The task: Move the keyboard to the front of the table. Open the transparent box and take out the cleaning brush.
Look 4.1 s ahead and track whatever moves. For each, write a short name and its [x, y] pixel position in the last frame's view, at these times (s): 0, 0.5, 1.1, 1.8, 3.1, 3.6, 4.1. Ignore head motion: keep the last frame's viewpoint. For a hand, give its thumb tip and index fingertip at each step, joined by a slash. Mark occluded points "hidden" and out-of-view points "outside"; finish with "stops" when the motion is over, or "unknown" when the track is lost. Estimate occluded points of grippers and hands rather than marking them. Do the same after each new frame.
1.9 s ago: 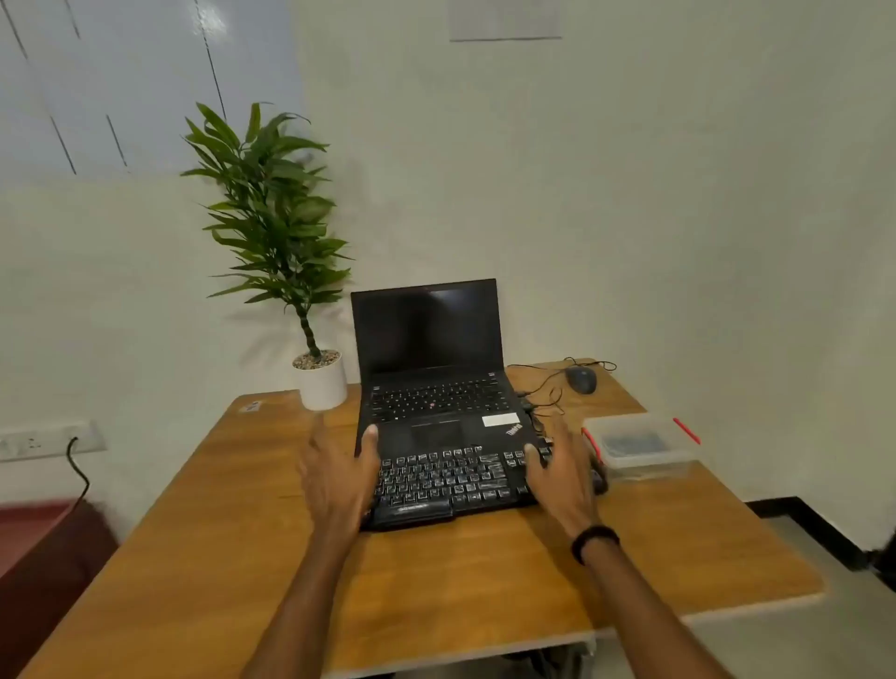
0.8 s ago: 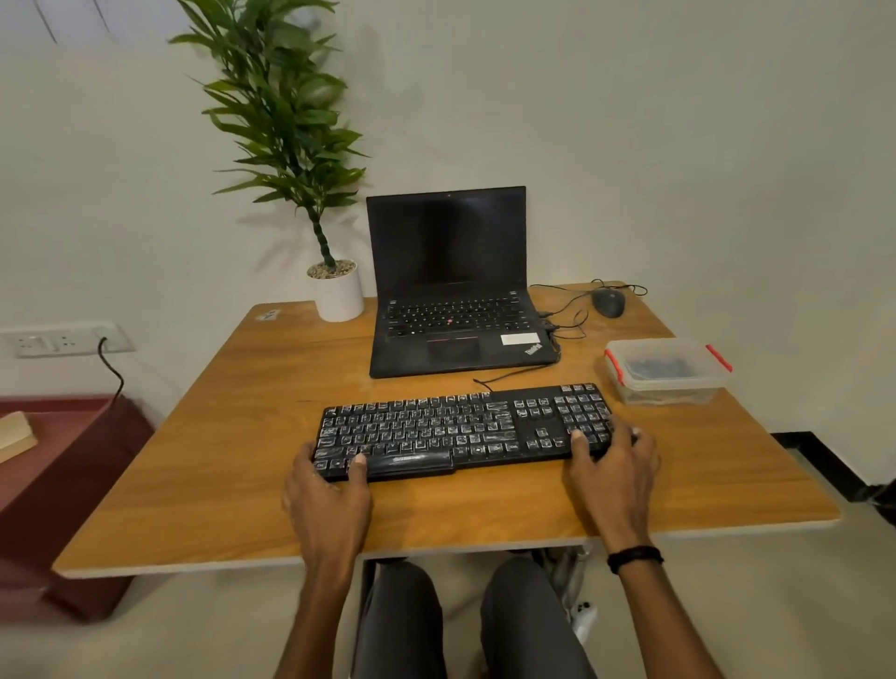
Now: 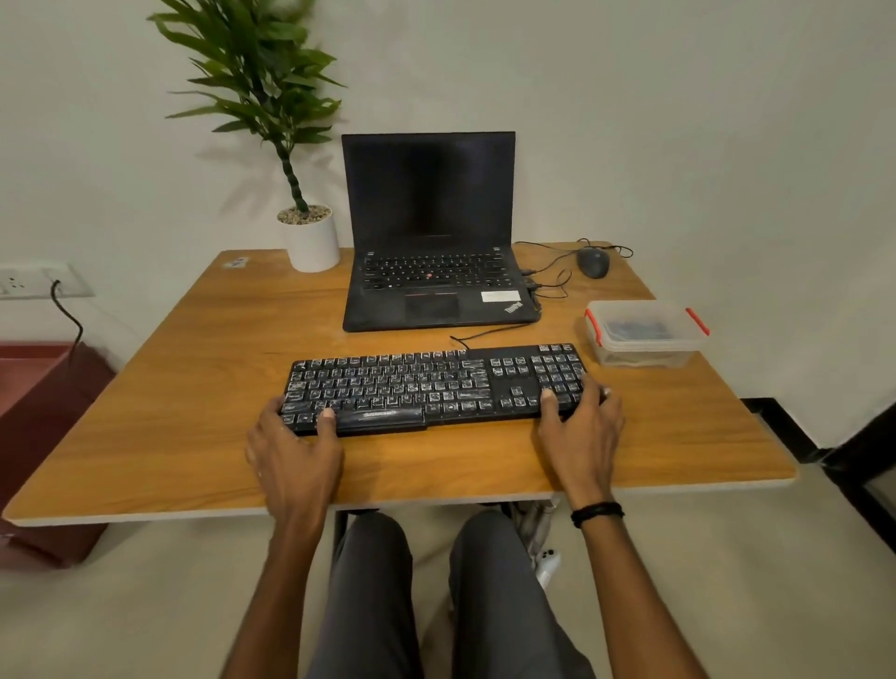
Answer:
transparent plastic box lid: [645, 323] [645, 323] [645, 323] [640, 321] [656, 316] [670, 397] [669, 410]
left hand: [326, 411]/[277, 399] [329, 411]/[280, 397] [448, 346]/[423, 324] [589, 321]/[594, 332] [594, 316]/[594, 300] [634, 384]/[627, 371] [611, 338]/[606, 325]
right hand: [550, 391]/[587, 375] [551, 392]/[588, 376] [641, 354]/[667, 342] [700, 319]/[688, 332] [737, 309]/[726, 312] [735, 379]/[741, 369] [669, 320]/[678, 307]

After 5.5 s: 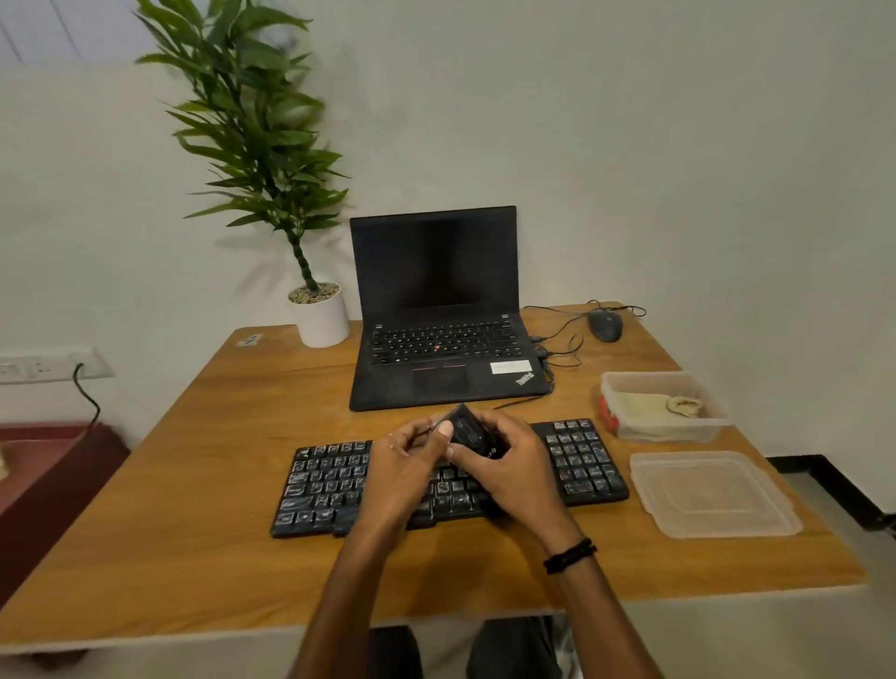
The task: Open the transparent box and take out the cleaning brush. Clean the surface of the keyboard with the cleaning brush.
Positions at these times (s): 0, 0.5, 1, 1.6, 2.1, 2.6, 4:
black cleaning brush: [472, 433] [425, 459] [426, 459] [425, 407] [336, 399] [319, 409] [304, 426]
left hand: [447, 428]/[453, 421] [395, 439]/[406, 433] [405, 454]/[407, 439] [373, 435]/[342, 411] [321, 538]/[274, 419] [331, 534]/[273, 416] [330, 528]/[273, 417]
right hand: [447, 450]/[464, 417] [413, 458]/[415, 439] [413, 446]/[417, 447] [415, 404]/[411, 405] [316, 420]/[328, 386] [300, 430]/[309, 398] [294, 449]/[297, 415]

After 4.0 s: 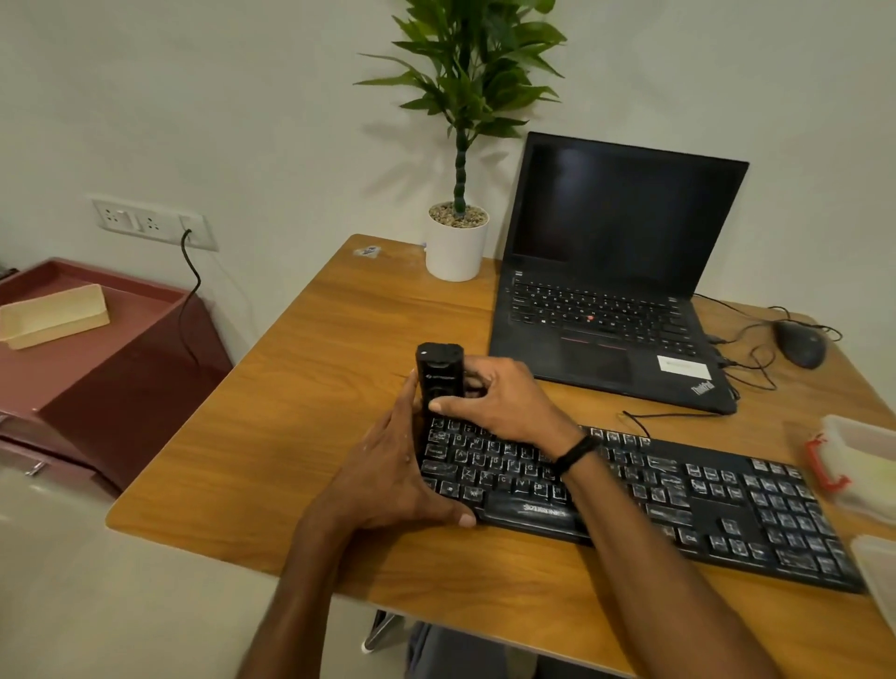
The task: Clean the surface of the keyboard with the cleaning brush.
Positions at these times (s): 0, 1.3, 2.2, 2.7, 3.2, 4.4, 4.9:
black cleaning brush: [441, 379] [472, 364] [502, 353] [441, 386] [461, 378] [456, 389] [450, 377]
right hand: [437, 408]/[438, 365] [458, 397]/[464, 366] [481, 372]/[501, 329] [426, 413]/[433, 390] [445, 401]/[451, 381] [447, 418]/[449, 382] [439, 405]/[443, 381]

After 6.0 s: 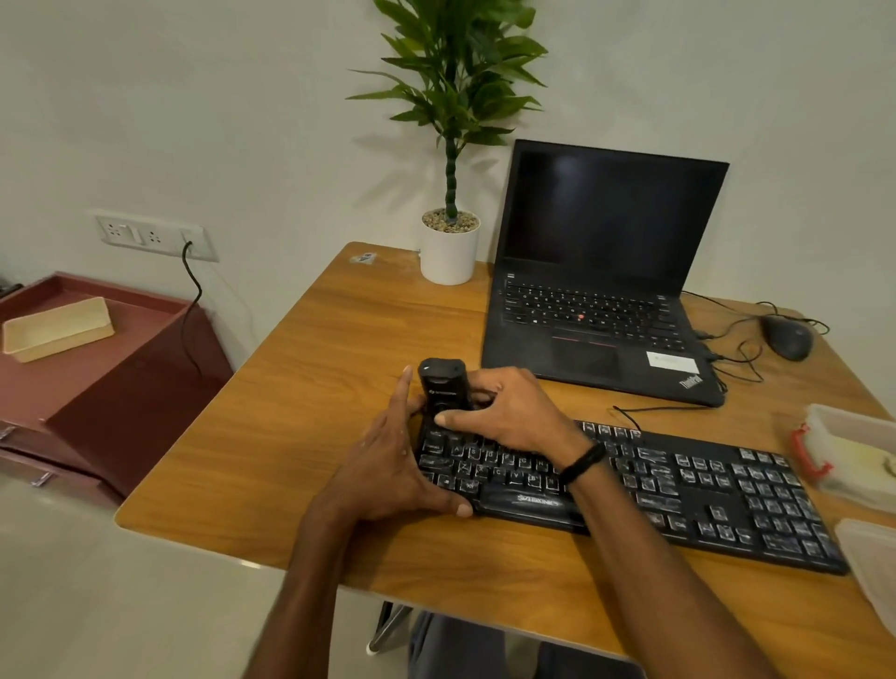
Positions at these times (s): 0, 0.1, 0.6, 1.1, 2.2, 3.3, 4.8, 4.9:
black cleaning brush: [445, 395] [425, 393] [456, 377] [452, 393] [461, 388] [458, 394] [434, 408] [422, 396]
left hand: [473, 512]/[414, 365] [472, 509]/[421, 372] [446, 504]/[432, 362] [451, 508]/[436, 370] [450, 515]/[431, 371] [454, 506]/[428, 367] [457, 503]/[439, 386] [454, 502]/[436, 385]
right hand: [441, 417]/[441, 387] [418, 413]/[422, 385] [441, 396]/[446, 361] [435, 420]/[439, 391] [443, 412]/[451, 360] [443, 423]/[450, 384] [428, 440]/[429, 397] [414, 427]/[417, 385]

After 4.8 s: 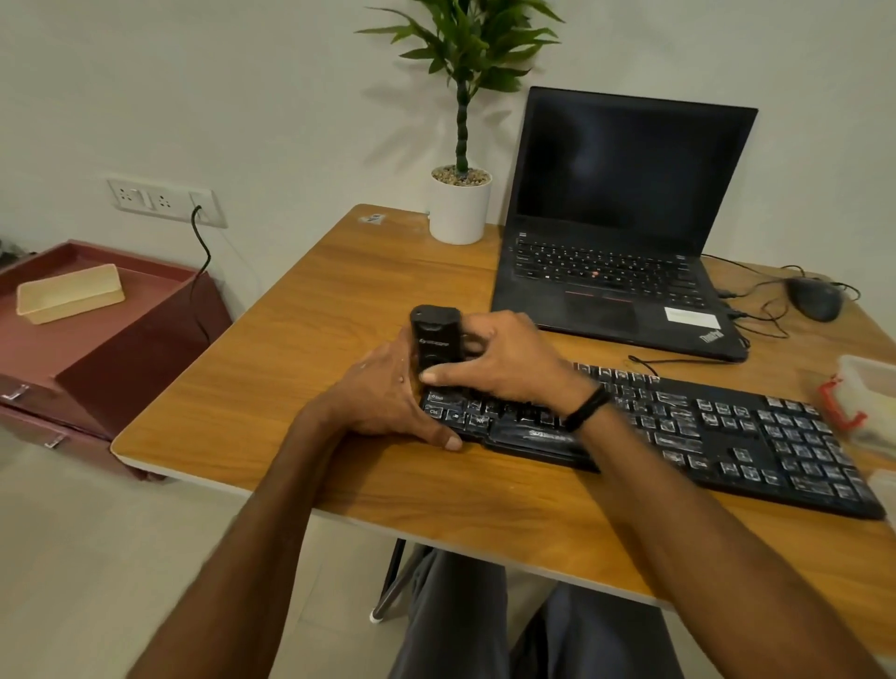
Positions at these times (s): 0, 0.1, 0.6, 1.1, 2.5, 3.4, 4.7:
black cleaning brush: [437, 346] [425, 334] [431, 337] [458, 338] [487, 307] [466, 298] [437, 354]
left hand: [460, 445]/[443, 332] [456, 443]/[439, 331] [458, 447]/[442, 328] [458, 448]/[435, 309] [451, 446]/[428, 308] [457, 444]/[430, 307] [453, 444]/[441, 332]
right hand: [430, 376]/[432, 338] [416, 363]/[420, 324] [422, 366]/[426, 333] [441, 365]/[451, 342] [462, 327]/[480, 295] [445, 316]/[461, 286] [426, 382]/[427, 338]

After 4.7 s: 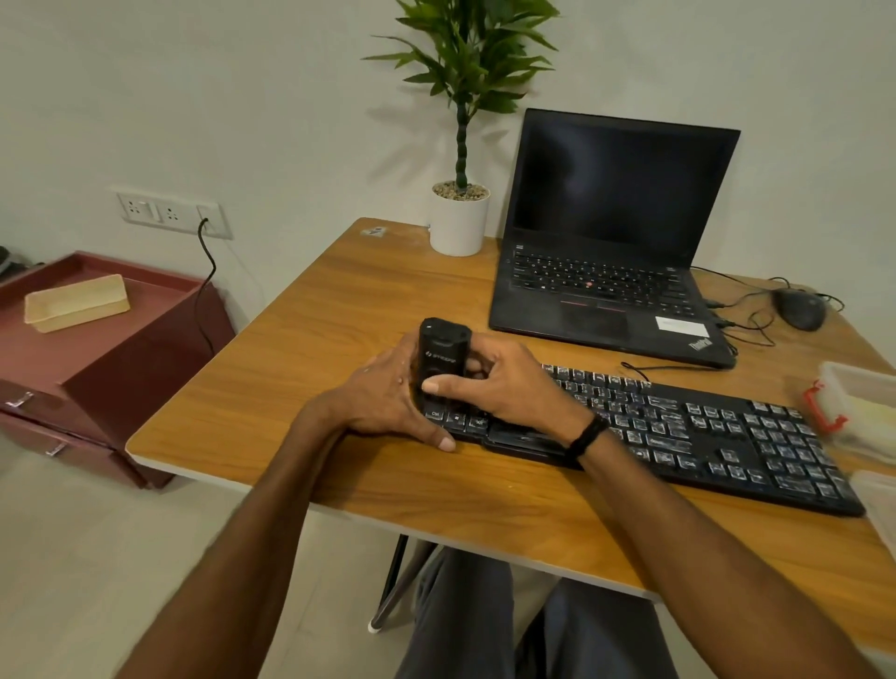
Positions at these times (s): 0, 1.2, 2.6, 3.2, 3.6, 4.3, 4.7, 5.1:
black cleaning brush: [441, 358] [456, 343] [463, 335] [450, 348] [437, 356] [459, 349] [441, 349] [462, 349]
left hand: [455, 445]/[445, 339] [455, 443]/[440, 323] [459, 421]/[444, 309] [453, 421]/[448, 316] [456, 423]/[451, 330] [456, 421]/[449, 317] [458, 420]/[458, 335] [451, 423]/[449, 317]
right hand: [431, 384]/[432, 344] [441, 369]/[444, 339] [446, 357]/[451, 308] [435, 372]/[435, 328] [426, 384]/[425, 342] [445, 379]/[445, 336] [427, 379]/[429, 339] [450, 368]/[452, 338]

